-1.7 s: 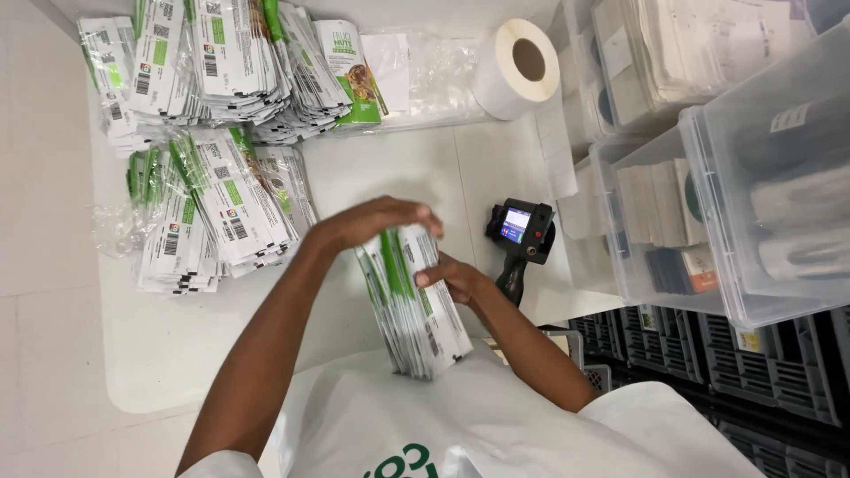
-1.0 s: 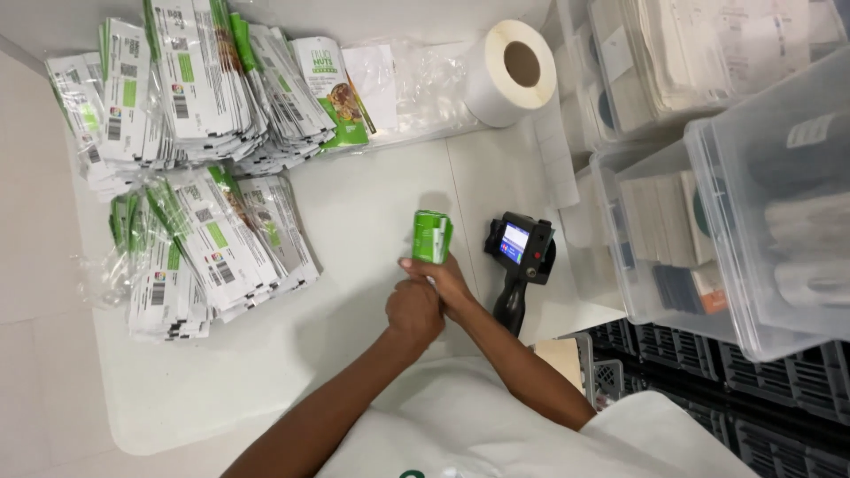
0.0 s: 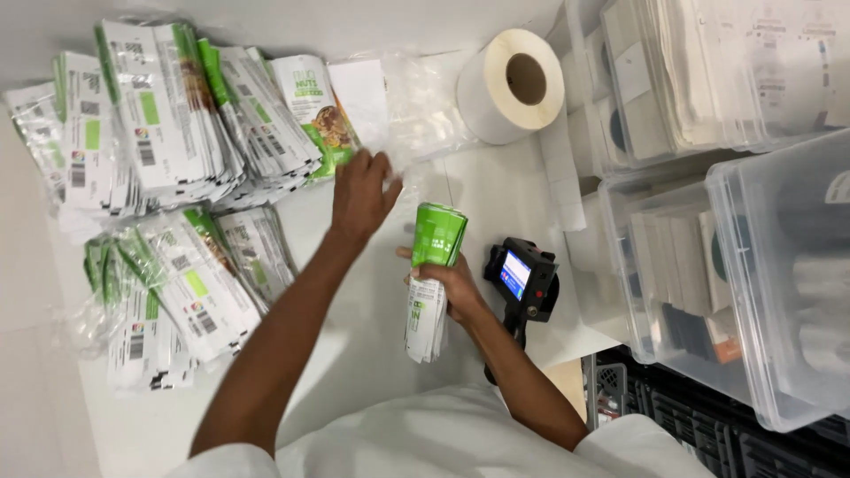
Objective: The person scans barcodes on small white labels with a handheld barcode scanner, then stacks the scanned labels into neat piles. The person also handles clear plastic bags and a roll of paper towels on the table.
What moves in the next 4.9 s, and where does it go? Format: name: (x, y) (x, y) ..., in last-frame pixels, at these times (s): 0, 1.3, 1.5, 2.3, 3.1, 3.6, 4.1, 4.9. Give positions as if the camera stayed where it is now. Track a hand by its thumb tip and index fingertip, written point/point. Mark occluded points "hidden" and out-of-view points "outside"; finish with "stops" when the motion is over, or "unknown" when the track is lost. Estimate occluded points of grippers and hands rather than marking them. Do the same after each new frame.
stack of green and white packets: (432, 279) (399, 360) (365, 356) (176, 282) (203, 299) stops
clear plastic bag: (402, 149) (389, 324) (359, 329) (173, 260) (192, 282) stops
stack of green and white packets: (316, 114) (316, 114) (316, 114) (318, 112) (326, 278) (405, 461) (406, 458) (394, 431)
clear plastic wrapper: (316, 114) (316, 114) (316, 114) (317, 113) (336, 304) outside outside outside
left hand: (399, 180)/(385, 175) (391, 339)/(375, 329) (383, 360)/(359, 338) (241, 281)/(126, 262) (348, 270)/(288, 263) (406, 449)/(388, 409) (409, 424)/(412, 425) (299, 382)/(334, 420)
right hand: (405, 273)/(408, 249) (350, 357)/(389, 310) (364, 345)/(354, 317) (340, 171)/(345, 127) (385, 324)/(382, 294) outside/(374, 405) (436, 477)/(417, 442) (437, 452)/(405, 415)

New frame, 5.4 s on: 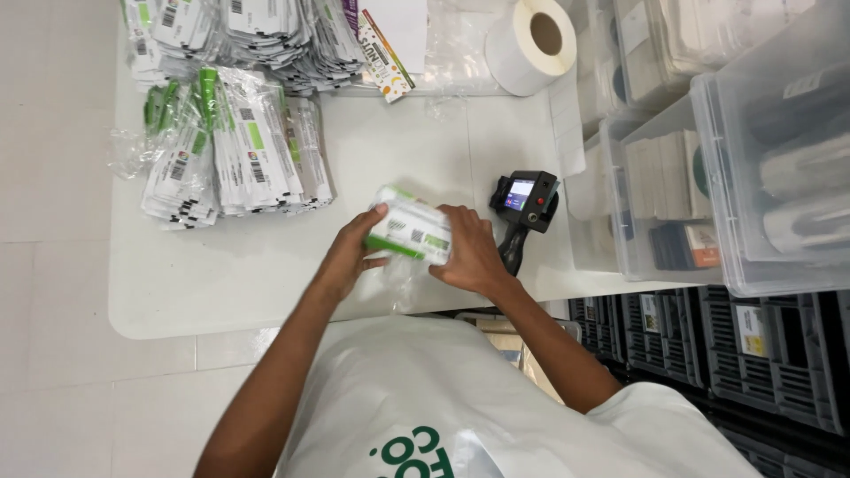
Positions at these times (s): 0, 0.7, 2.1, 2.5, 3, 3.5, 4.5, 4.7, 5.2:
stack of green and white packets: (412, 230) (391, 248) (424, 245) stops
clear plastic wrapper: (406, 276) (482, 128) stops
black handheld scanner: (523, 210) (523, 210) (471, 267) (511, 266) (500, 266) (492, 266) (483, 267) (497, 266) (501, 266)
white barcode packet: hidden hidden (423, 241) (437, 215) (401, 173) (401, 173) (401, 173) (401, 173) hidden
white barcode packet: hidden hidden hidden (432, 252) (430, 240) (390, 200) hidden hidden hidden
white barcode packet: hidden hidden hidden hidden hidden (430, 245) (393, 197) (393, 197) hidden
white barcode packet: hidden hidden hidden hidden hidden hidden (428, 248) (425, 220) (382, 192)
white barcode packet: hidden hidden hidden hidden hidden hidden hidden (429, 254) (426, 219)
left hand: (388, 198)/(382, 209) (363, 249)/(358, 249) (409, 251)/(405, 241) (401, 230)/(398, 228) (408, 253)/(406, 248) (408, 256)/(407, 247) (405, 255)/(404, 249) (386, 225)/(386, 218) (386, 229)/(387, 221)
right hand: (432, 264)/(437, 213) (508, 152)/(551, 92) (461, 292)/(470, 300) (493, 291)/(495, 300) (484, 291)/(490, 298) (480, 293)/(487, 297) (472, 294)/(480, 299) (476, 291)/(484, 297) (483, 291)/(489, 295)

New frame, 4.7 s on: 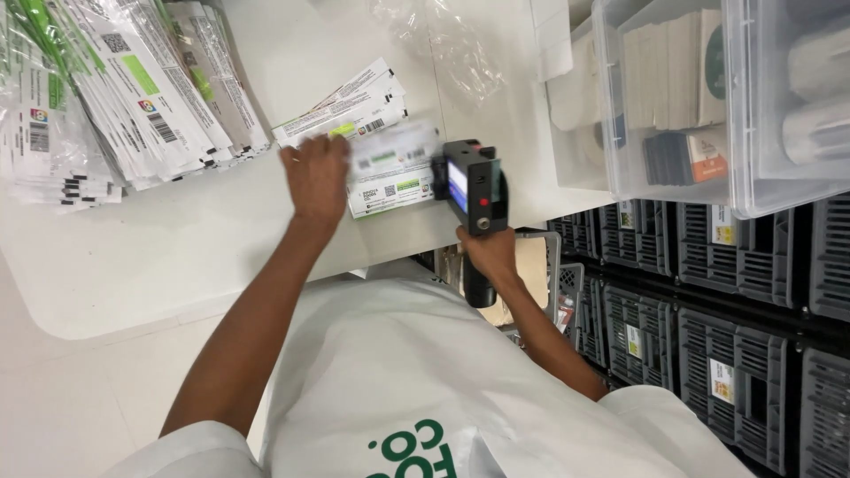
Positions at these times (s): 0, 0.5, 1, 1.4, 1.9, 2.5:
white barcode packet: (385, 151) (328, 122) hidden hidden hidden hidden
white barcode packet: (396, 191) (387, 151) (339, 126) hidden hidden hidden
white barcode packet: hidden (396, 192) (390, 158) (346, 129) hidden hidden
white barcode packet: hidden hidden (399, 191) (399, 180) (347, 122) (347, 122)
left hand: (340, 163)/(339, 155) (341, 167)/(341, 159) (350, 169)/(351, 167) (372, 192)/(371, 188) (376, 197)/(371, 194) (370, 187)/(367, 186)

